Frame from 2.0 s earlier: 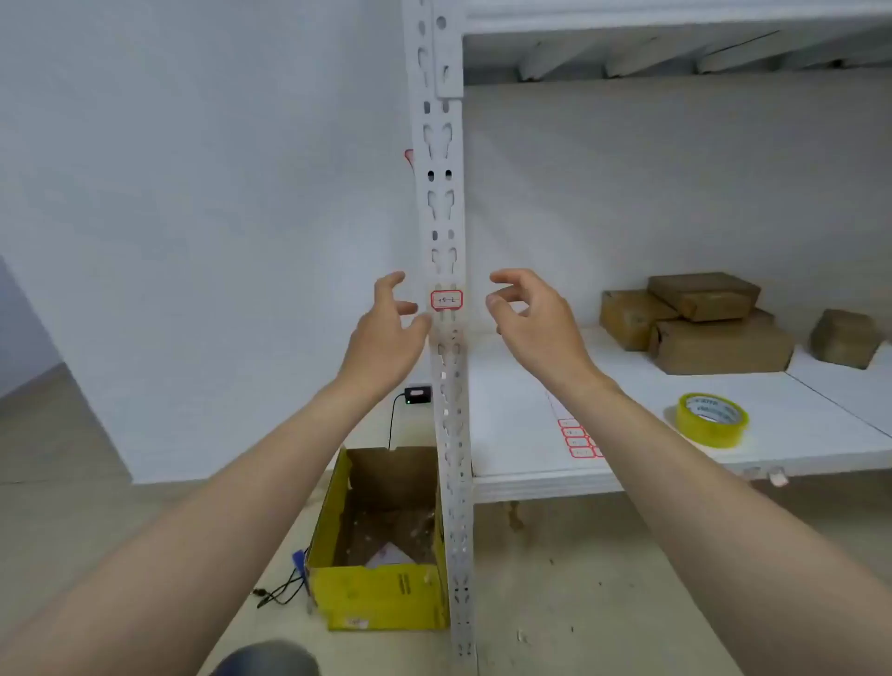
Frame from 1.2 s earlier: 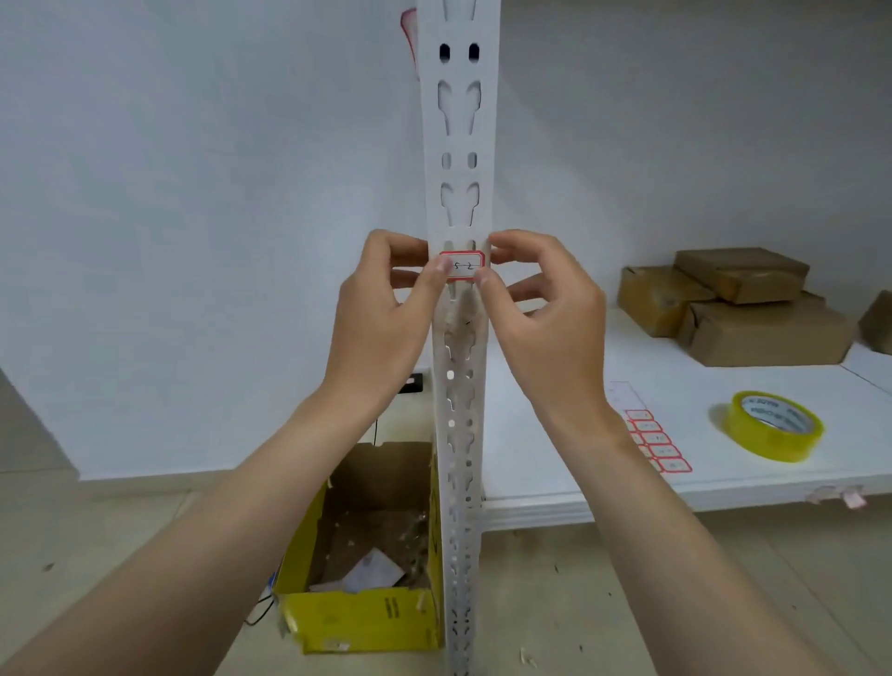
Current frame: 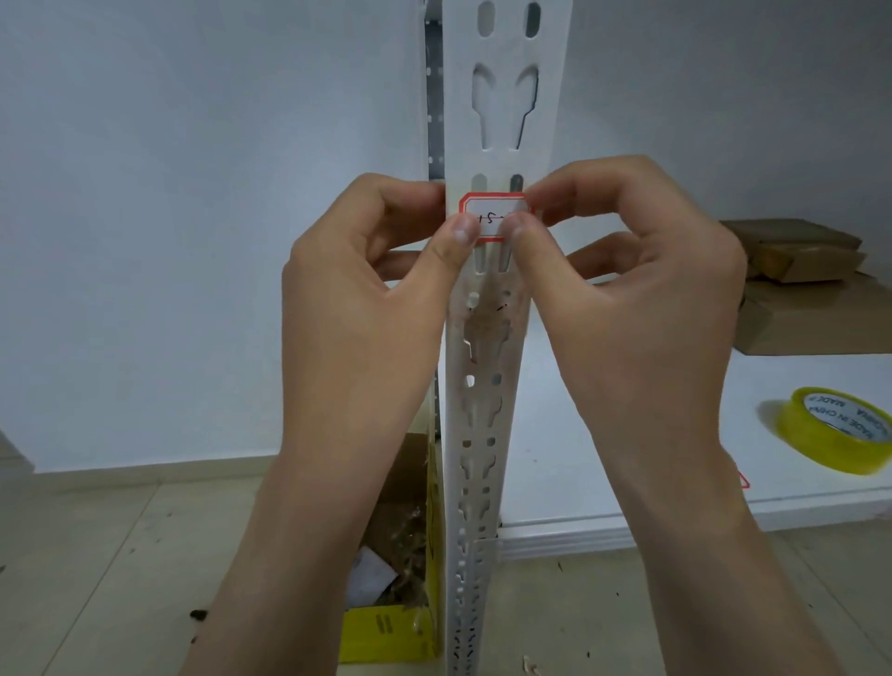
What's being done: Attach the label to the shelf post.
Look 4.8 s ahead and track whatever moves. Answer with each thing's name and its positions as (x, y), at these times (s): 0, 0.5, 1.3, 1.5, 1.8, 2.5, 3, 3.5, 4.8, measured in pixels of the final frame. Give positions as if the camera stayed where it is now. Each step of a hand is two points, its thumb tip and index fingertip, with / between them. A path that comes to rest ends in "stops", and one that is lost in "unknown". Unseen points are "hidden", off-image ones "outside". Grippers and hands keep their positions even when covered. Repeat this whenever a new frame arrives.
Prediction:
right hand: (523, 200)/(536, 192) (526, 193)/(535, 179) (521, 184)/(534, 180) (522, 190)/(532, 182) (531, 192)/(541, 190) (533, 190)/(538, 190) (523, 199)/(523, 199) (538, 187)/(534, 180) (521, 202)/(521, 202)

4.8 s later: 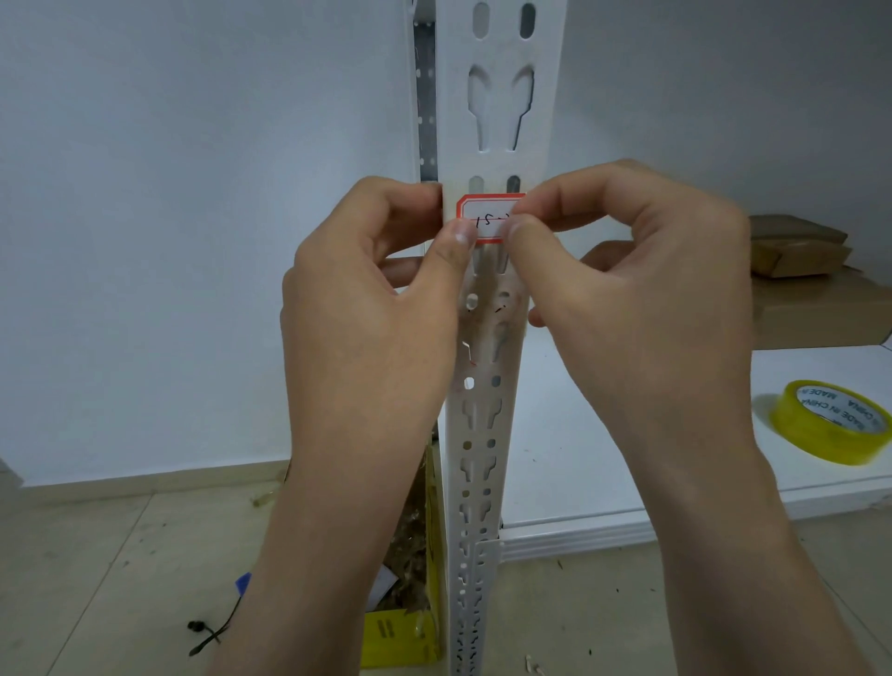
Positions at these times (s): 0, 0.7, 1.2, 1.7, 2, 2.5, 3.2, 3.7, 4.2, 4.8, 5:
left hand: (470, 206)/(472, 192) (470, 204)/(465, 185) (466, 204)/(465, 190) (464, 203)/(460, 188) (470, 204)/(465, 190) (468, 204)/(463, 189) (482, 219)/(457, 195) (471, 218)/(447, 161) (473, 216)/(449, 156) (475, 217)/(454, 156) (471, 221)/(455, 161)
right hand: (519, 203)/(519, 203) (537, 206)/(533, 207) (529, 191)/(529, 194) (534, 186)/(530, 188) (534, 198)/(536, 197) (535, 191)/(531, 191) (530, 184)/(532, 176) (543, 188)/(535, 184) (538, 191)/(529, 187) (531, 190)/(522, 192) (519, 204)/(519, 215)

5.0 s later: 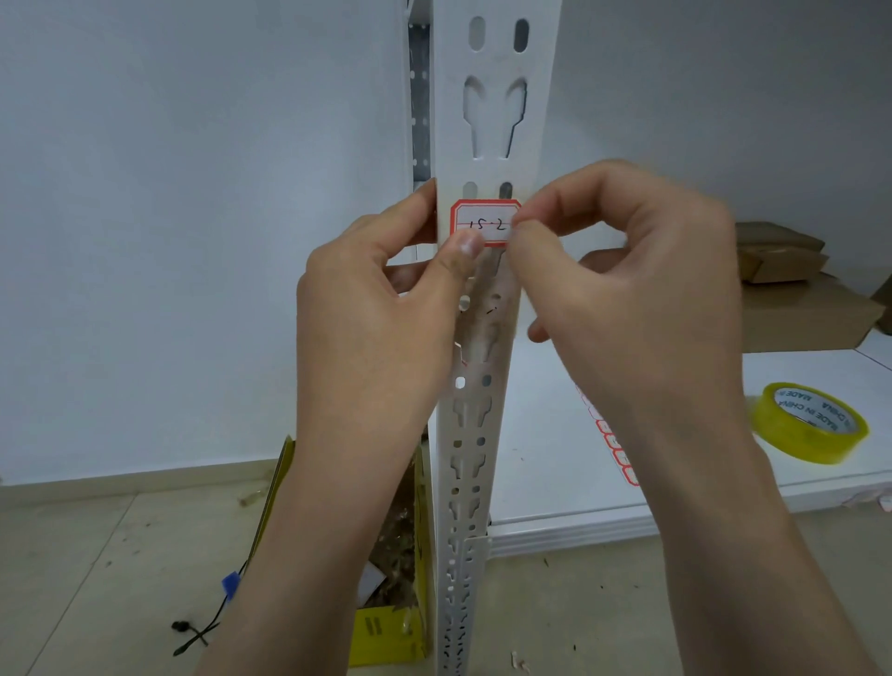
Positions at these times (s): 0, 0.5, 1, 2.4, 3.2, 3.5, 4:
right hand: (512, 209)/(511, 220) (531, 189)/(522, 186) (518, 205)/(510, 210) (526, 192)/(513, 190) (529, 193)/(524, 190) (528, 196)/(519, 193) (533, 195)/(520, 198)

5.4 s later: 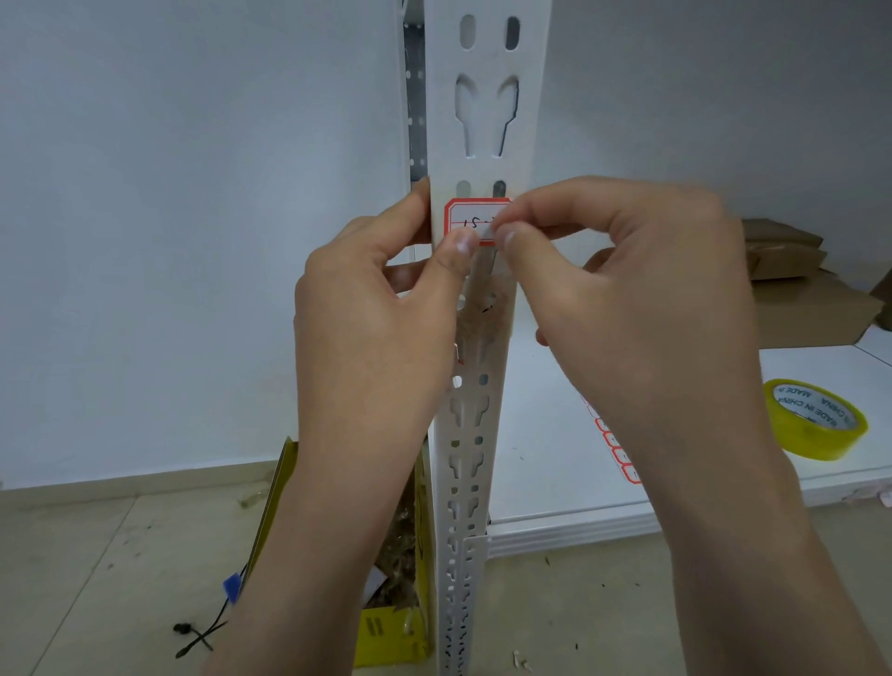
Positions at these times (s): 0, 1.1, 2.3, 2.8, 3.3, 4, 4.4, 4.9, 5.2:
right hand: (515, 205)/(498, 208) (518, 212)/(502, 216) (528, 196)/(516, 192) (534, 197)/(522, 192) (525, 207)/(509, 207) (527, 203)/(511, 206) (526, 197)/(514, 196) (530, 201)/(517, 208) (530, 197)/(518, 196)

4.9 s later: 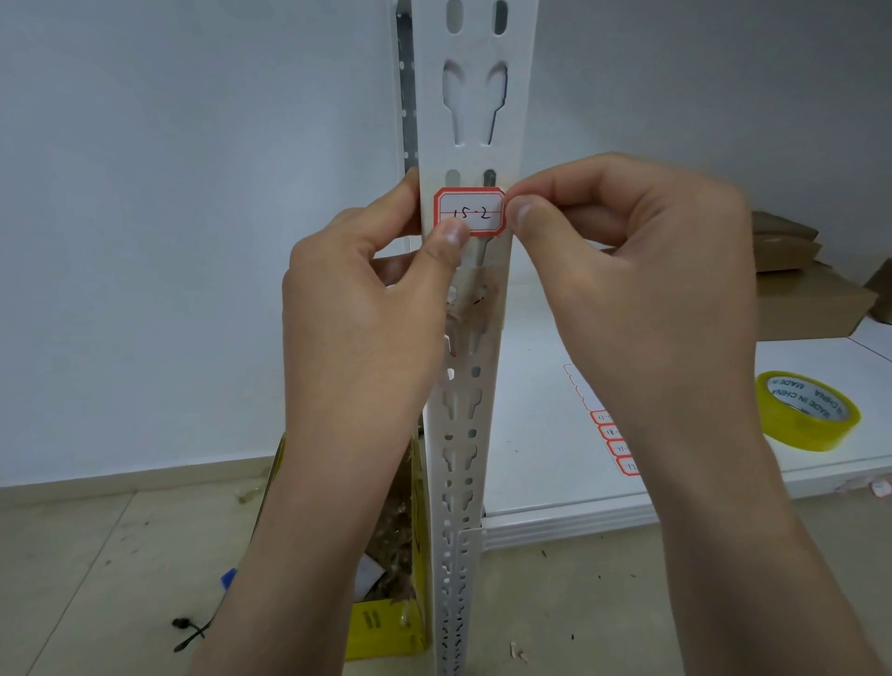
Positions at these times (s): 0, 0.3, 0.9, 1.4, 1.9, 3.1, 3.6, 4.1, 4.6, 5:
right hand: (519, 191)/(506, 198) (519, 187)/(507, 186) (524, 184)/(511, 183) (498, 199)/(485, 197) (507, 190)/(499, 182) (514, 191)/(505, 183) (508, 202)/(496, 191) (511, 211)/(499, 202) (525, 192)/(513, 182) (522, 197)/(511, 189)

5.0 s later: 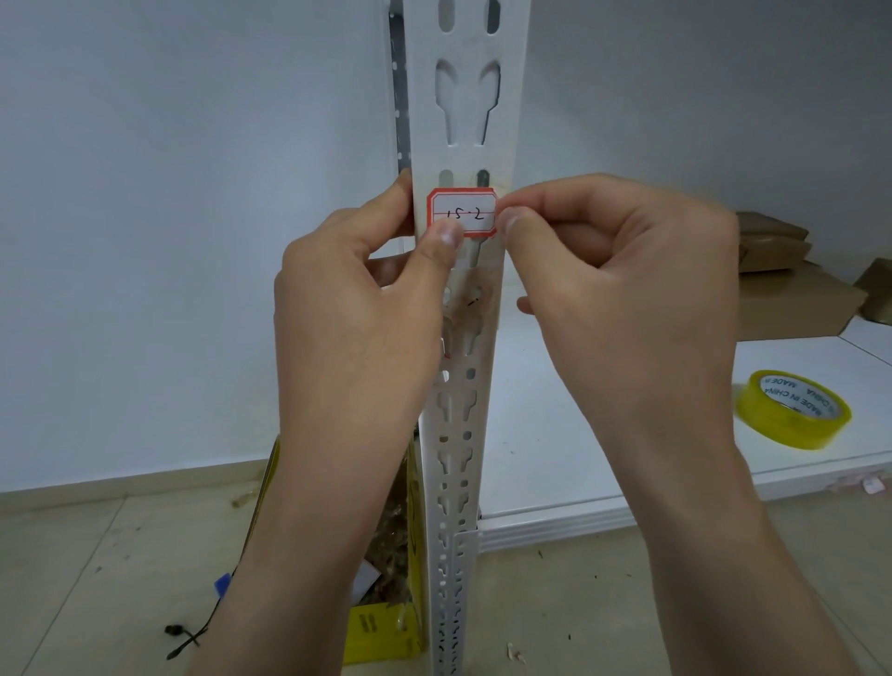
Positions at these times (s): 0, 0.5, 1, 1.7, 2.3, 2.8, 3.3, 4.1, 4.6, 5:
right hand: (516, 198)/(504, 190) (519, 194)/(511, 183) (519, 197)/(503, 186) (517, 194)/(504, 187) (523, 195)/(510, 197) (521, 195)/(504, 192) (518, 205)/(498, 202) (516, 187)/(503, 181) (506, 181)/(493, 173) (502, 195)/(485, 205)

